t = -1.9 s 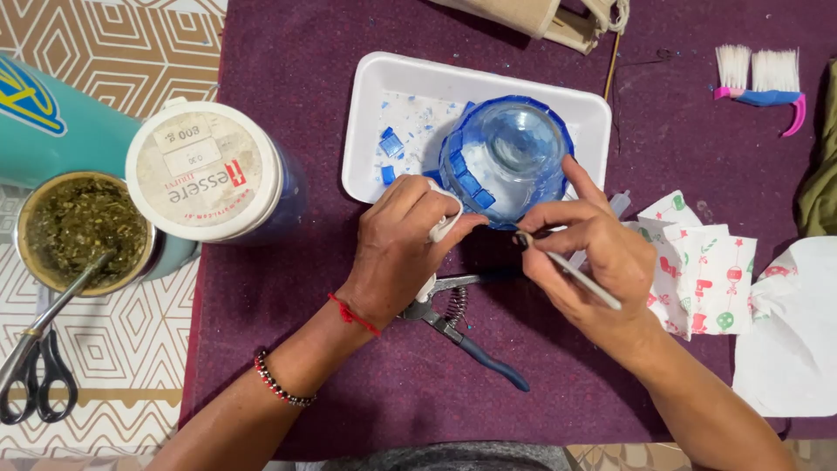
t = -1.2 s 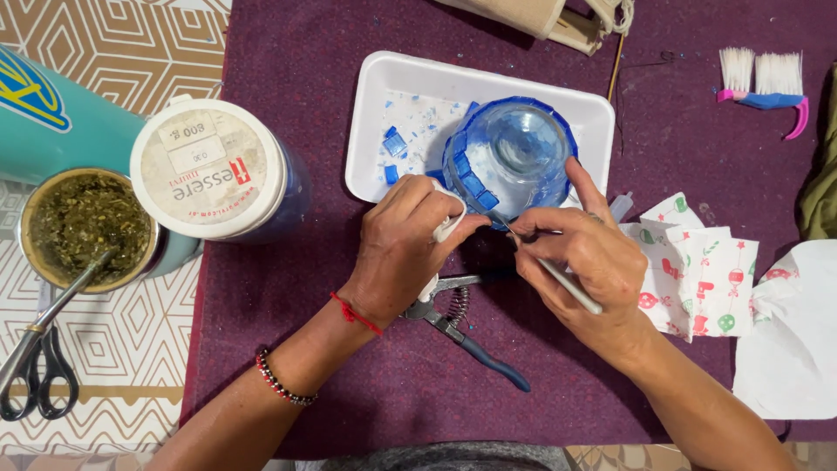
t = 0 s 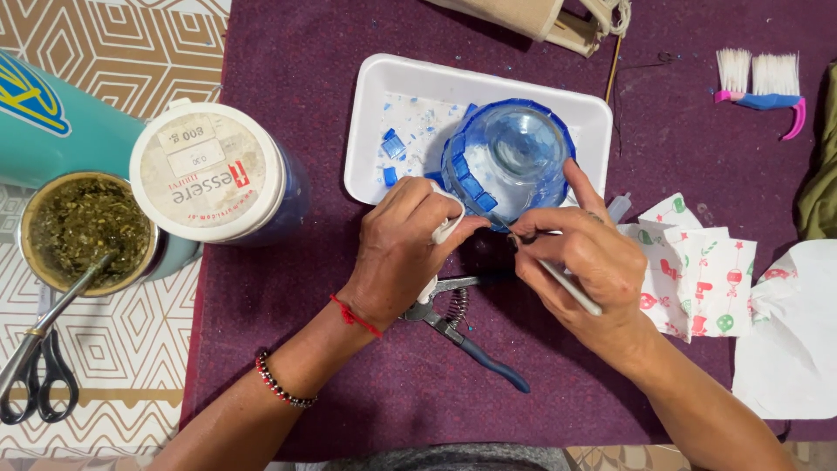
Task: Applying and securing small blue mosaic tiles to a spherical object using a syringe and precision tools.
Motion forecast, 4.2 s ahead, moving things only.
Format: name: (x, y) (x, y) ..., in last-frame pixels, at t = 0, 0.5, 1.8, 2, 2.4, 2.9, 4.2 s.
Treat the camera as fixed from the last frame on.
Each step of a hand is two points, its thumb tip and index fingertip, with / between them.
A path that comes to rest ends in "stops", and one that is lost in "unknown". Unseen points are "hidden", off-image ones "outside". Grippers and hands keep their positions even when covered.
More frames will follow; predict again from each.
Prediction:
wide flat metal tweezers: (555, 272) (571, 272) (627, 261) (602, 249) (636, 195) (575, 203) (570, 229)
crumpled white cloth: (445, 224) (445, 223) (428, 226) (413, 226) (431, 242) (448, 232) (448, 227)
left hand: (480, 219)/(455, 220) (481, 219)/(454, 219) (467, 216)/(446, 214) (415, 178)/(424, 191) (456, 228)/(459, 211) (460, 242)/(490, 224) (443, 244)/(497, 221)
right hand: (514, 244)/(530, 254) (530, 236)/(553, 251) (579, 236)/(618, 239) (560, 229)/(585, 226) (591, 200)/(632, 193) (535, 206)/(589, 193) (516, 221)/(549, 225)

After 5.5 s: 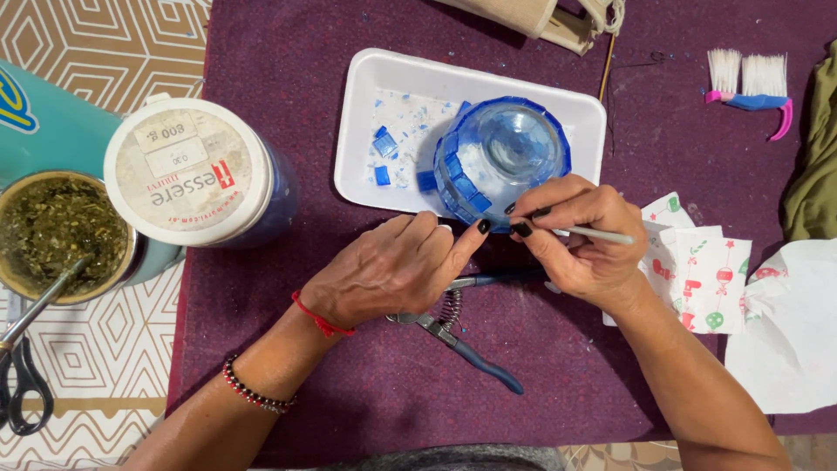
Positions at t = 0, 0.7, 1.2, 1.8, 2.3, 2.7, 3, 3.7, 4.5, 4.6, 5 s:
wide flat metal tweezers: (566, 229) (566, 233) (553, 247) (550, 249) (548, 249) (548, 249) (549, 247) (656, 177) (596, 170) (593, 169) (633, 228)
crumpled white cloth: (445, 229) (445, 228) (445, 228) (445, 229) (445, 228) (445, 230) (445, 229) (420, 306) (425, 269) (454, 272) (439, 283)
left hand: (439, 243)/(493, 222) (440, 245)/(494, 222) (443, 244)/(496, 220) (442, 245)/(492, 219) (439, 243)/(491, 219) (438, 243)/(493, 219) (439, 243)/(492, 219) (444, 279)/(455, 242) (454, 255)/(440, 238) (475, 271)/(474, 248) (449, 297)/(446, 258)
right hand: (510, 219)/(542, 225) (508, 220)/(534, 226) (502, 227)/(525, 235) (505, 229)/(526, 235) (506, 229)/(525, 236) (508, 221)/(523, 233) (510, 222)/(526, 233) (619, 160)/(607, 133) (560, 165)/(549, 135) (560, 164)/(545, 138) (595, 234)/(557, 212)

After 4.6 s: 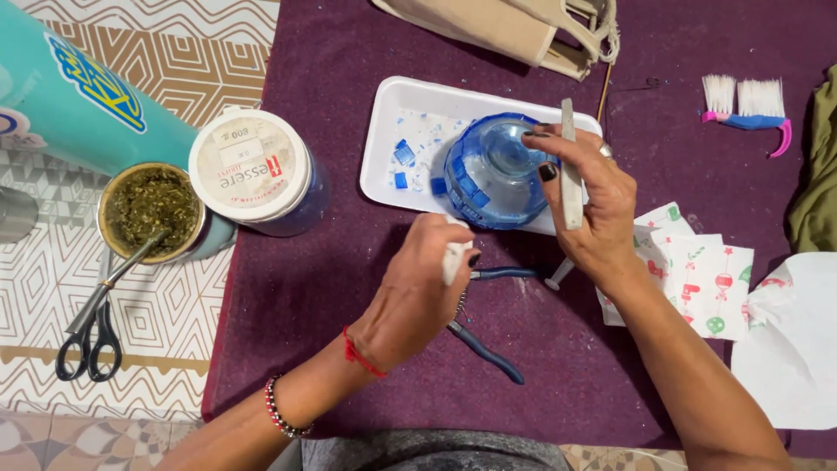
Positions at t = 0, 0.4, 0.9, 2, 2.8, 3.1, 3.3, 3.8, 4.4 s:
wide flat metal tweezers: (570, 165) (601, 210) (569, 244) (577, 290) (572, 200) (571, 199) (569, 200) (573, 219) (468, 317)
crumpled white cloth: (455, 254) (442, 263) (469, 296) (443, 264) (466, 234) (465, 233) (463, 234) (431, 276) (408, 314)
left hand: (474, 254)/(473, 232) (451, 277)/(448, 241) (441, 317)/(445, 268) (444, 274)/(460, 256) (461, 251)/(480, 225) (461, 252)/(479, 224) (458, 253)/(476, 224) (432, 254)/(442, 253) (396, 337)/(375, 283)
right hand: (543, 161)/(530, 140) (566, 213)/(541, 200) (526, 261)/(521, 246) (530, 295)/(526, 286) (509, 204)/(544, 215) (509, 202)/(541, 213) (509, 203)/(541, 213) (511, 225)/(538, 235) (425, 368)/(430, 322)

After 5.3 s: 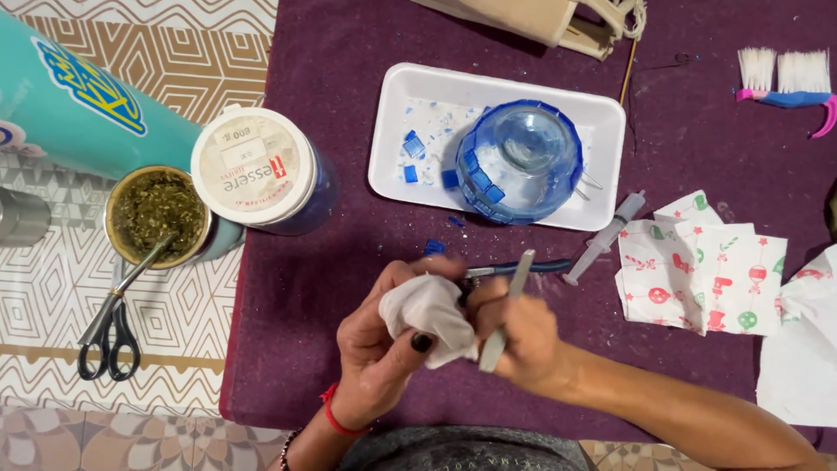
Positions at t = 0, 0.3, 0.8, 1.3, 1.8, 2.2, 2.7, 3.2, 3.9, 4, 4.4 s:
round glass bowl with blue mosaic tiles: (519, 162) (519, 162) (519, 162) (519, 162) (515, 161) (515, 148) (524, 129) (527, 122) (464, 178) (464, 195) (470, 220)
wide flat metal tweezers: (507, 311) (579, 291) (595, 208) (645, 197) (579, 160) (584, 144) (604, 121) (610, 129) (561, 182) (597, 175) (687, 226)
crumpled white cloth: (429, 318) (415, 268) (463, 251) (447, 246) (452, 257) (450, 253) (474, 232) (496, 198) (415, 211) (411, 230) (415, 235)
left hand: (420, 338)/(434, 320) (420, 276)/(430, 271) (459, 256)/(469, 250) (457, 240)/(417, 255) (464, 243)/(449, 249) (466, 237)/(488, 223) (472, 190)/(474, 198) (480, 137)/(501, 144) (466, 237)/(462, 208) (466, 258)/(466, 224) (451, 288)/(447, 265)
right hand: (465, 342)/(485, 326) (509, 301)/(534, 309) (575, 201)/(573, 182) (612, 182)/(599, 156) (521, 240)/(557, 103) (510, 217)/(558, 99) (522, 190)/(575, 73) (529, 185)/(595, 79) (525, 298)/(550, 130) (537, 296)/(572, 121) (693, 216)/(615, 163)

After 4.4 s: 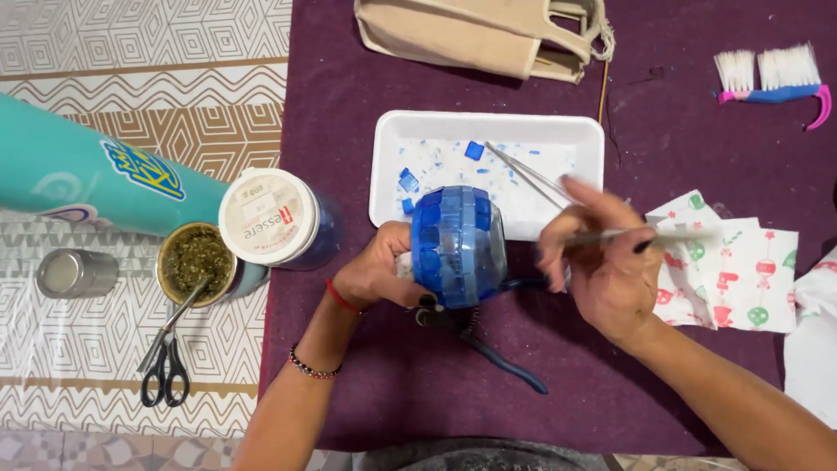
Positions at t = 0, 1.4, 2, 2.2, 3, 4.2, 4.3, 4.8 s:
wide flat metal tweezers: (641, 237) (557, 259) (553, 264) (554, 261) (557, 259) (552, 264) (552, 263) (562, 250)
crumpled white cloth: (404, 264) (415, 278) (415, 277) (414, 279) (417, 281) (412, 276) stops
left hand: (441, 310)/(435, 289) (449, 320)/(442, 311) (453, 324)/(446, 308) (450, 321)/(438, 310) (450, 321)/(437, 312) (443, 312)/(433, 298) (444, 309)/(433, 293) (439, 307)/(432, 288)
right hand: (643, 227)/(571, 185) (524, 244)/(519, 242) (517, 250)/(512, 250) (518, 250)/(512, 252) (518, 254)/(513, 258) (516, 256)/(509, 257) (514, 259)/(507, 259) (526, 251)/(521, 252)

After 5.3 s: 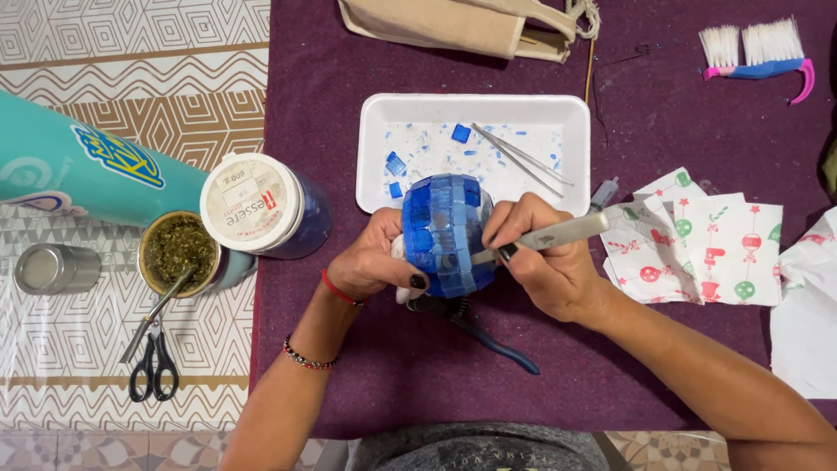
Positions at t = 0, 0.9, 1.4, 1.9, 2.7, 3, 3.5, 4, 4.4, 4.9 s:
left hand: (428, 287)/(423, 270) (421, 286)/(420, 267) (419, 287)/(420, 269) (419, 287)/(421, 268) (415, 286)/(419, 265) (414, 287)/(420, 264) (416, 288)/(417, 266) (416, 288)/(419, 267) (413, 285)/(419, 262) (410, 278)/(419, 258)
right hand: (506, 245)/(498, 246) (494, 245)/(490, 248) (495, 242)/(490, 245) (492, 241)/(489, 245) (489, 235)/(485, 237) (492, 232)/(484, 235) (488, 235)/(482, 237) (487, 235)/(481, 236) (491, 236)/(485, 231) (488, 248)/(484, 245)

